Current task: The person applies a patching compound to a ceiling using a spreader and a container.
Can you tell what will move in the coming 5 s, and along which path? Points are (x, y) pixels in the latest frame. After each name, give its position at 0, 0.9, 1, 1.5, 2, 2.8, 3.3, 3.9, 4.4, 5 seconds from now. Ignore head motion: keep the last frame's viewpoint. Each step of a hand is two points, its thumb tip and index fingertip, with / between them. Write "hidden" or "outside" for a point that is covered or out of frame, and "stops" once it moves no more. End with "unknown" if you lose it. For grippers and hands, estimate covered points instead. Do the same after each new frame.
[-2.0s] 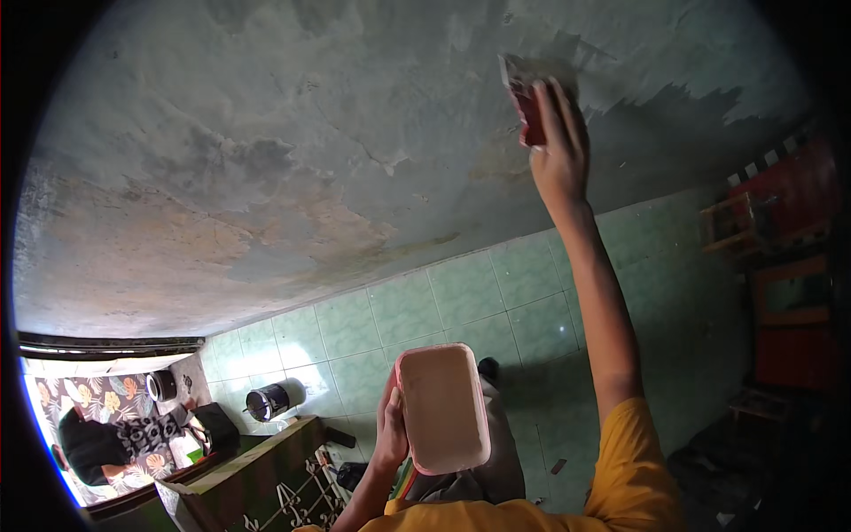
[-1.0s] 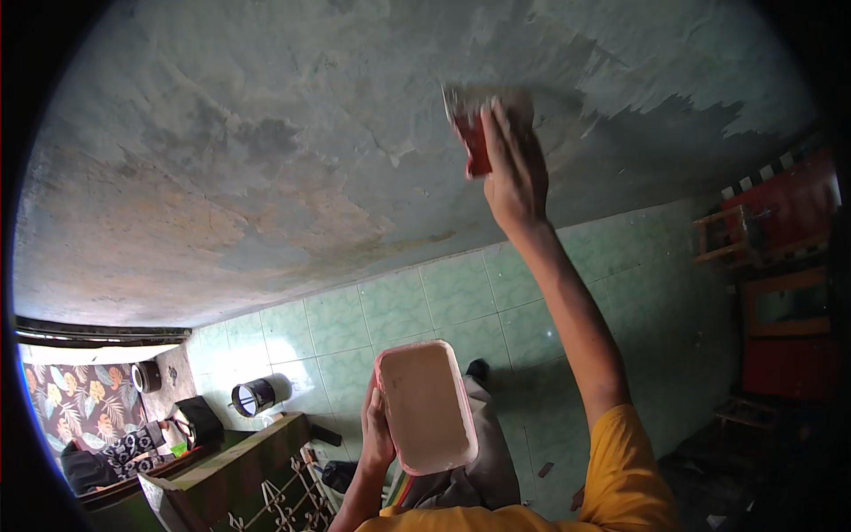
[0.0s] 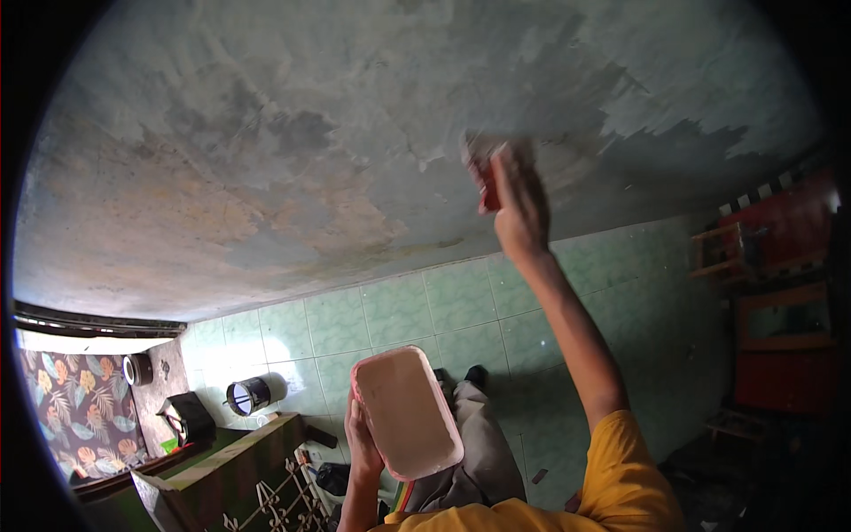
pink plastic container: (407, 414) (418, 408) (417, 406) (434, 397) (500, 369) (677, 356) (709, 377) (697, 366) (702, 383) (669, 370)
red plastic spreader: (488, 166) (588, 147) (567, 176) (565, 163) (633, 264) (708, 310) (685, 274) (710, 310) (696, 277) (726, 288)
left hand: (348, 397)/(368, 377) (363, 390)/(385, 375) (364, 386)/(385, 370) (377, 378)/(397, 355) (419, 338)/(446, 303) (654, 364)/(612, 316) (687, 381)/(673, 330) (676, 372)/(654, 326) (692, 381)/(653, 332) (700, 327)/(615, 276)
right hand: (507, 185)/(499, 150) (594, 165)/(597, 136) (579, 190)/(575, 163) (579, 181)/(576, 152) (663, 278)/(644, 251) (707, 331)/(701, 303) (686, 306)/(674, 286) (710, 346)/(706, 309) (703, 290)/(700, 277) (733, 277)/(738, 254)

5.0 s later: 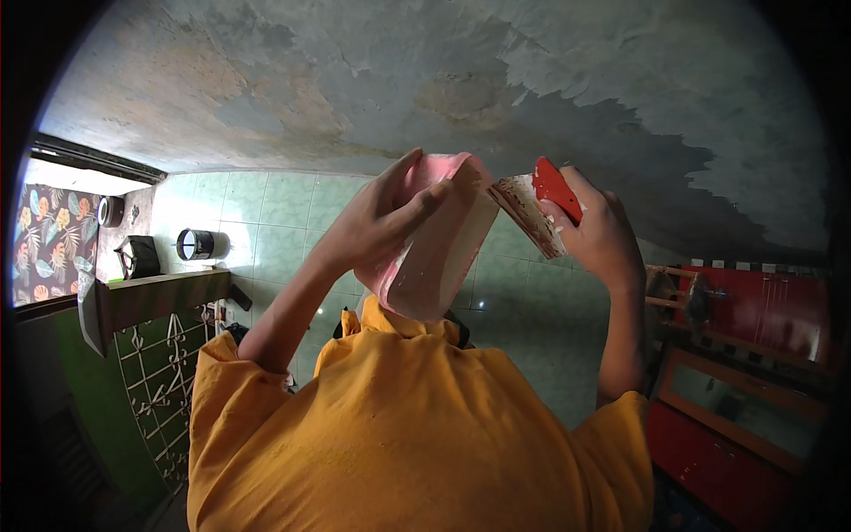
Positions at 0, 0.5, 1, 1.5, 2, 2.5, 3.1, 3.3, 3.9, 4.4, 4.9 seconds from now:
pink plastic container: (433, 239) (382, 198) (384, 174) (387, 161) (403, 177) (410, 198) (407, 229) (389, 243) (374, 262) (369, 277) (365, 279)
red plastic spreader: (535, 205) (478, 187) (410, 231) (445, 217) (658, 78) (632, 60) (601, 44) (668, 19) (585, 31) (542, 42) (520, 60)
left hand: (441, 188)/(412, 151) (411, 148)/(405, 132) (394, 127)/(382, 119) (368, 111)/(383, 116) (366, 129)/(386, 128) (374, 155)/(391, 152) (377, 185)/(392, 183) (358, 199)/(372, 193) (343, 222)/(361, 217) (339, 240)/(353, 233) (339, 243)/(347, 235)
right hand: (545, 196)/(561, 181) (485, 176)/(487, 158) (410, 219)/(408, 204) (462, 205)/(451, 182) (644, 96)/(664, 82) (619, 89)/(638, 57) (600, 78)/(611, 41) (655, 48)/(673, 14) (588, 64)/(596, 23) (552, 72)/(556, 38) (530, 83)/(529, 51)

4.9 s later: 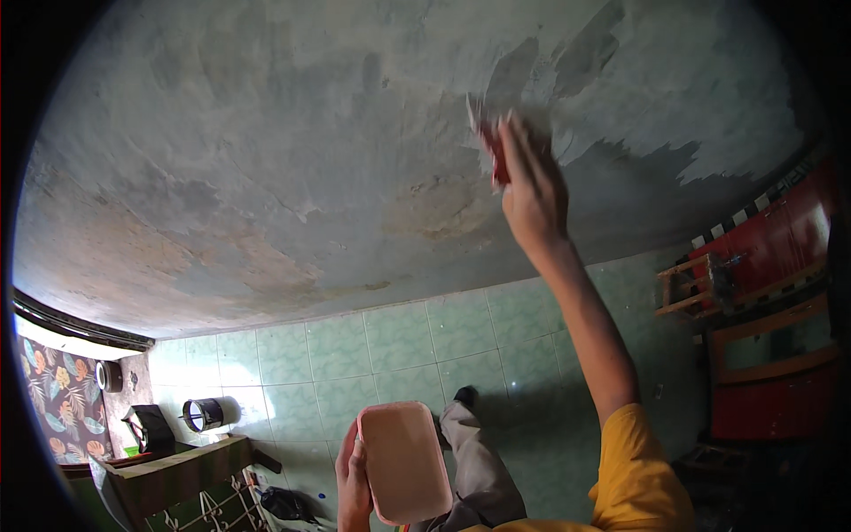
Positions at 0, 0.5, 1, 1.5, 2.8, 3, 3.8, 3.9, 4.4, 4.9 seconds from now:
pink plastic container: (404, 463) (409, 462) (404, 461) (411, 454) (555, 437) (610, 411) (660, 396) (659, 397) (652, 397) (661, 404)
red plastic spreader: (492, 137) (466, 168) (465, 217) (488, 206) (612, 401) (677, 372) (672, 377) (669, 382) (672, 391) (682, 368)
left hand: (359, 438)/(363, 415) (360, 437)/(366, 414) (359, 433)/(363, 412) (367, 428)/(373, 404) (525, 408)/(551, 372) (584, 395)/(582, 352) (662, 395)/(614, 360) (661, 395)/(615, 359) (652, 400)/(609, 363) (655, 405)/(622, 366)
right hand: (513, 162)/(500, 122) (485, 187)/(482, 151) (484, 226)/(475, 201) (498, 223)/(489, 195) (640, 384)/(620, 367) (696, 361)/(686, 345) (675, 385)/(678, 351) (672, 389)/(675, 355) (678, 396)/(675, 367) (690, 352)/(685, 341)

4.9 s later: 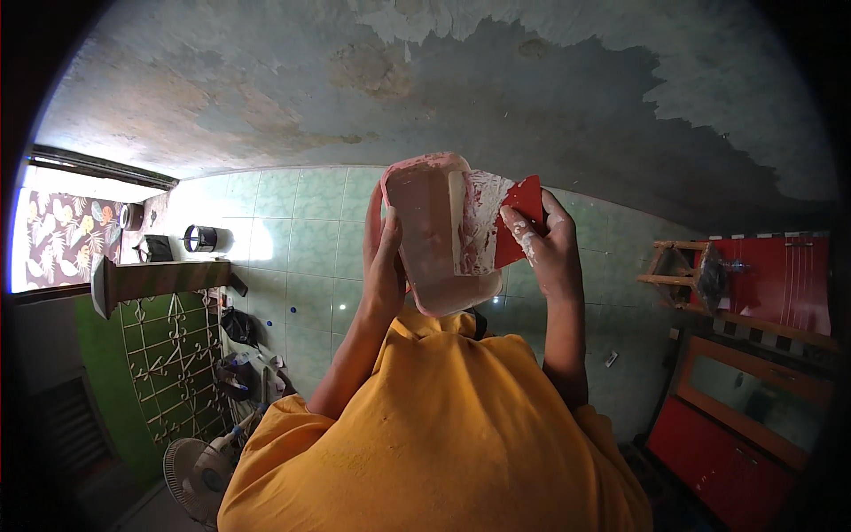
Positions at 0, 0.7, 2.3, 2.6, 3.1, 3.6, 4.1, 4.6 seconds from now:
pink plastic container: (436, 234) (358, 207) (346, 173) (328, 208) (307, 231) (306, 241) (307, 241) (320, 241)
red plastic spreader: (495, 223) (443, 150) (488, 82) (454, 64) (436, 50) (423, 45) (451, 38) (433, 35)
left hand: (391, 204)/(397, 173) (313, 175)/(330, 149) (313, 144)/(331, 134) (302, 185)/(315, 177) (279, 212)/(291, 205) (276, 224)/(287, 216) (275, 225)/(287, 216) (289, 221)/(301, 213)
right hand: (506, 206)/(508, 197) (455, 144)/(460, 135) (484, 89)/(489, 83) (454, 82)/(447, 55) (436, 63)/(433, 41) (424, 63)/(419, 39) (454, 57)/(450, 29) (442, 48)/(432, 20)

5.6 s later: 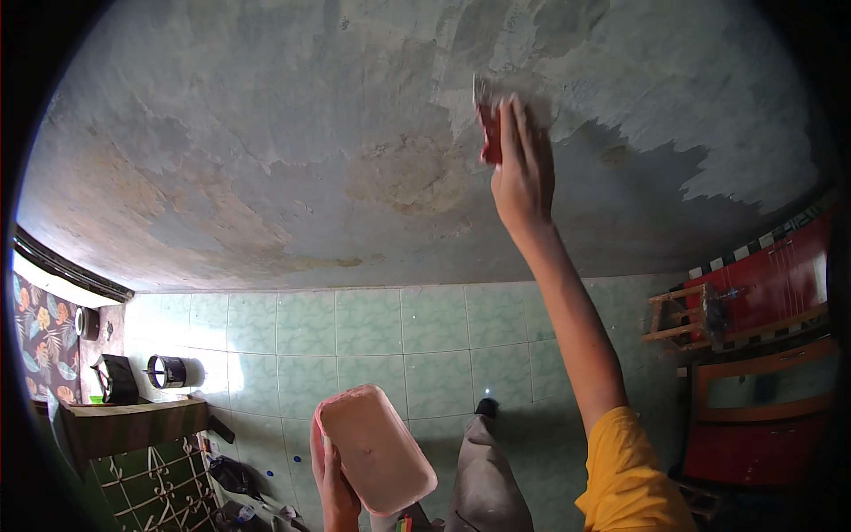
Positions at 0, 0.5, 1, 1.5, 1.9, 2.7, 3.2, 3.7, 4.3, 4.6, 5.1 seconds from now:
pink plastic container: (376, 450) (377, 449) (351, 455) (316, 443) (336, 445) (347, 440) (374, 435) (395, 430) (428, 428) (435, 425) (434, 424)
red plastic spreader: (496, 117) (444, 165) (426, 215) (425, 205) (440, 192) (512, 152) (525, 186) (535, 218) (580, 159) (551, 197) (534, 222)
left hand: (324, 433)/(326, 408) (325, 434)/(328, 406) (305, 433)/(310, 411) (271, 419)/(280, 397) (290, 420)/(300, 398) (297, 420)/(305, 399) (328, 415)/(328, 391) (348, 410)/(348, 390) (385, 405)/(385, 385) (393, 401)/(394, 383) (392, 401)/(389, 377)
right hand: (504, 147)/(501, 104) (460, 186)/(453, 147) (438, 226)/(434, 200) (444, 215)/(432, 186) (449, 207)/(443, 178) (525, 180)/(526, 141) (537, 209)/(539, 176) (543, 231)/(543, 207) (583, 179)/(585, 150) (564, 216)/(564, 187) (541, 240)/(543, 216)

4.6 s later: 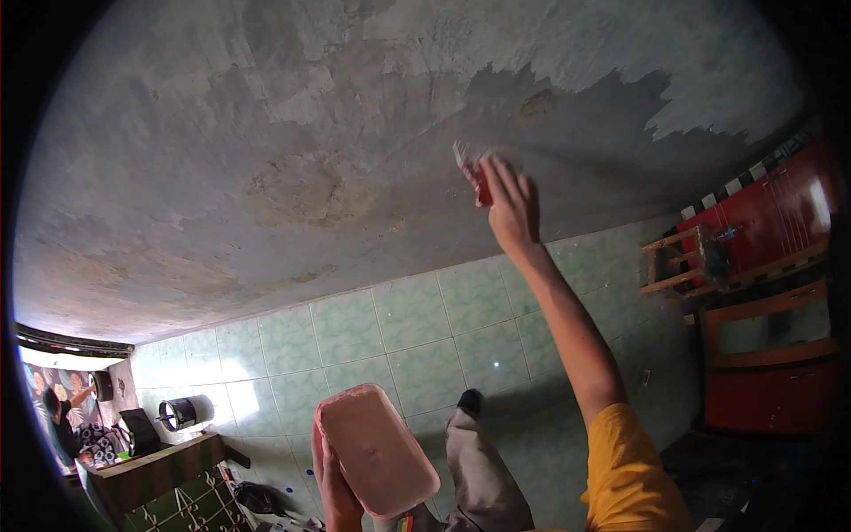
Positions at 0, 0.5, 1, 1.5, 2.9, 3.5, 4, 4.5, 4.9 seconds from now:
pink plastic container: (376, 451) (372, 451) (468, 461) (553, 486) (484, 399) (508, 406) (521, 404) (494, 424) (442, 401)
red plastic spreader: (475, 170) (465, 202) (557, 385) (660, 408) hidden hidden (650, 280) (731, 188) (581, 423)
left hand: (323, 434)/(331, 411) (320, 436)/(323, 408) (386, 447)/(375, 374) (498, 501)/(483, 398) (380, 369)/(416, 312) (400, 355)/(415, 277) (388, 350)/(403, 258) (335, 375)/(353, 249) (357, 347)/(313, 243)
right hand: (497, 188)/(487, 155) (478, 220)/(473, 193) (585, 361)/(567, 351) (692, 369)/(672, 356) (527, 350)/(491, 343) (536, 314)/(502, 314) (630, 269)/(620, 274) (765, 204)/(750, 163) (631, 408)/(614, 395)

